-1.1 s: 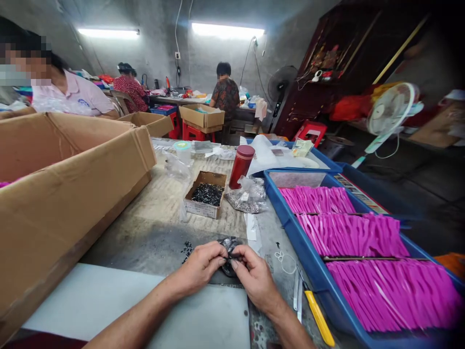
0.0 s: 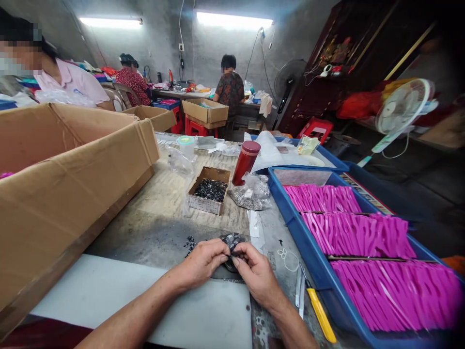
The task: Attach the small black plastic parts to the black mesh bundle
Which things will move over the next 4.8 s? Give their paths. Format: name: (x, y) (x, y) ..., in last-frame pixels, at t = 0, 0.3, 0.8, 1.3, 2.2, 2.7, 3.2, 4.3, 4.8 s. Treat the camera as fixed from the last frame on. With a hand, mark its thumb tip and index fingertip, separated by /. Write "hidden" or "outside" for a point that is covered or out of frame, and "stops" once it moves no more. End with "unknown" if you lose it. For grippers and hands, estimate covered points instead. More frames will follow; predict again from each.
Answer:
left hand: (225, 255)/(228, 263) (226, 256)/(228, 264) (225, 257)/(227, 264) (226, 258)/(228, 266) (226, 260)/(228, 268) (216, 225)/(216, 231) (206, 203)/(210, 204) (211, 240)/(217, 242) (217, 248)/(226, 247)
right hand: (235, 259)/(232, 257) (235, 259)/(232, 258) (235, 260)/(233, 258) (234, 260)/(232, 259) (232, 261)/(230, 254) (238, 255)/(235, 248) (240, 254)/(236, 252) (238, 253)/(233, 256) (240, 254)/(235, 256)

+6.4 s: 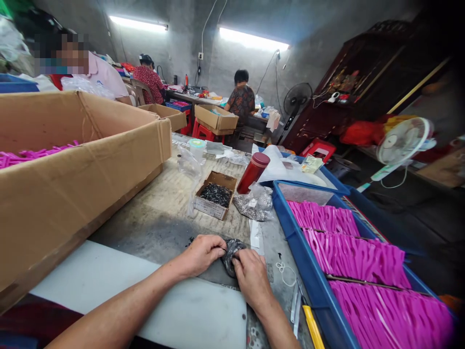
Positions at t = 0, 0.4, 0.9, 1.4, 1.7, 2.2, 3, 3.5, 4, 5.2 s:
left hand: (221, 251)/(226, 255) (224, 253)/(226, 258) (225, 254)/(229, 259) (227, 256)/(230, 262) (228, 257)/(231, 263) (228, 258)/(230, 265) (229, 260)/(230, 268) stops

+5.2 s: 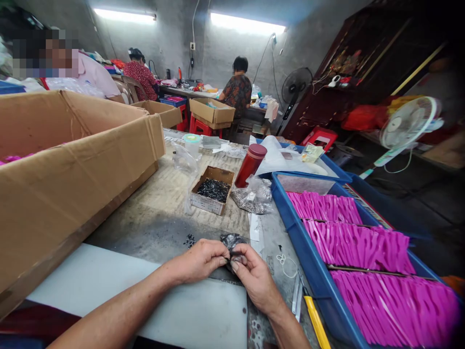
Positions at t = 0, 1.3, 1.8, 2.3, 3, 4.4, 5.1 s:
left hand: (226, 259)/(227, 267) (226, 259)/(227, 265) (208, 187)/(211, 190) (199, 237)/(202, 240) (198, 252)/(203, 255) (221, 249)/(224, 248) (229, 246)/(233, 248)
right hand: (233, 263)/(230, 255) (233, 260)/(231, 246) (240, 255)/(236, 253) (241, 254)/(236, 253) (239, 253)/(234, 255) (240, 254)/(235, 255) (243, 255)/(236, 255)

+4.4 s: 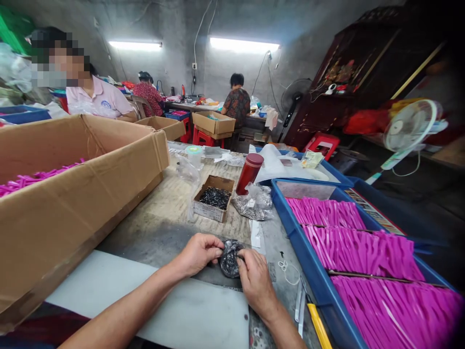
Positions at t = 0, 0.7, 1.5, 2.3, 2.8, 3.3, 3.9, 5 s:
left hand: (222, 254)/(225, 253) (229, 251)/(233, 253) (231, 252)/(231, 256) (232, 255)/(231, 261) (233, 256)/(232, 263) (231, 259)/(230, 267) (231, 261)/(231, 271) (209, 194)/(212, 194)

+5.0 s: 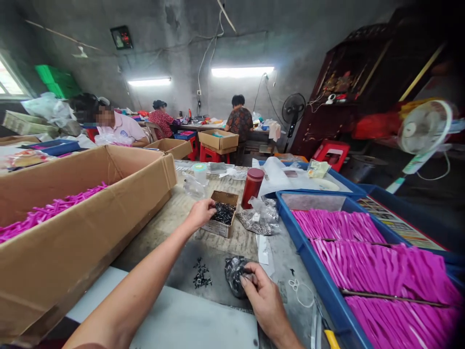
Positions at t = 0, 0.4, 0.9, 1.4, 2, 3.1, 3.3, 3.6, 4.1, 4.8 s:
left hand: (214, 209)/(217, 209) (205, 243)/(206, 244) (206, 270)/(209, 272) (205, 270)/(211, 273) (217, 262)/(222, 267) (224, 267)/(234, 267) (223, 268)/(234, 268) (225, 268)/(236, 267) (233, 272)/(237, 267) (232, 275)/(239, 272)
right hand: (242, 277)/(240, 271) (243, 278)/(241, 273) (243, 278)/(240, 276) (242, 277)/(240, 278) (249, 274)/(244, 274) (245, 281)/(240, 282) (245, 279)/(241, 282) (246, 277)/(238, 276) stops

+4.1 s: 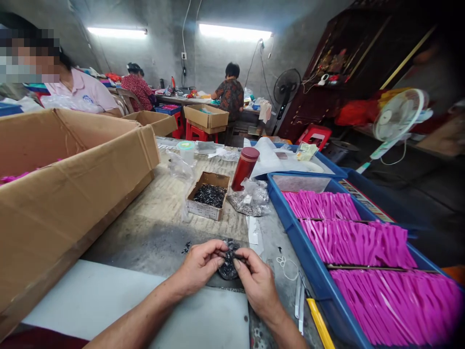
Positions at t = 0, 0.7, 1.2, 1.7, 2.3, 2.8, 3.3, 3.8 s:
left hand: (224, 259)/(228, 254) (223, 262)/(231, 258) (221, 265)/(232, 266) (223, 266)/(231, 260) (222, 268)/(232, 264) (221, 268)/(230, 263) (215, 246)/(218, 233) (196, 190)/(204, 184)
right hand: (237, 261)/(232, 257) (234, 266)/(230, 260) (234, 269)/(232, 266) (233, 269)/(233, 267) (233, 271)/(231, 267) (231, 270)/(229, 264) (233, 261)/(230, 254) (234, 263)/(231, 261)

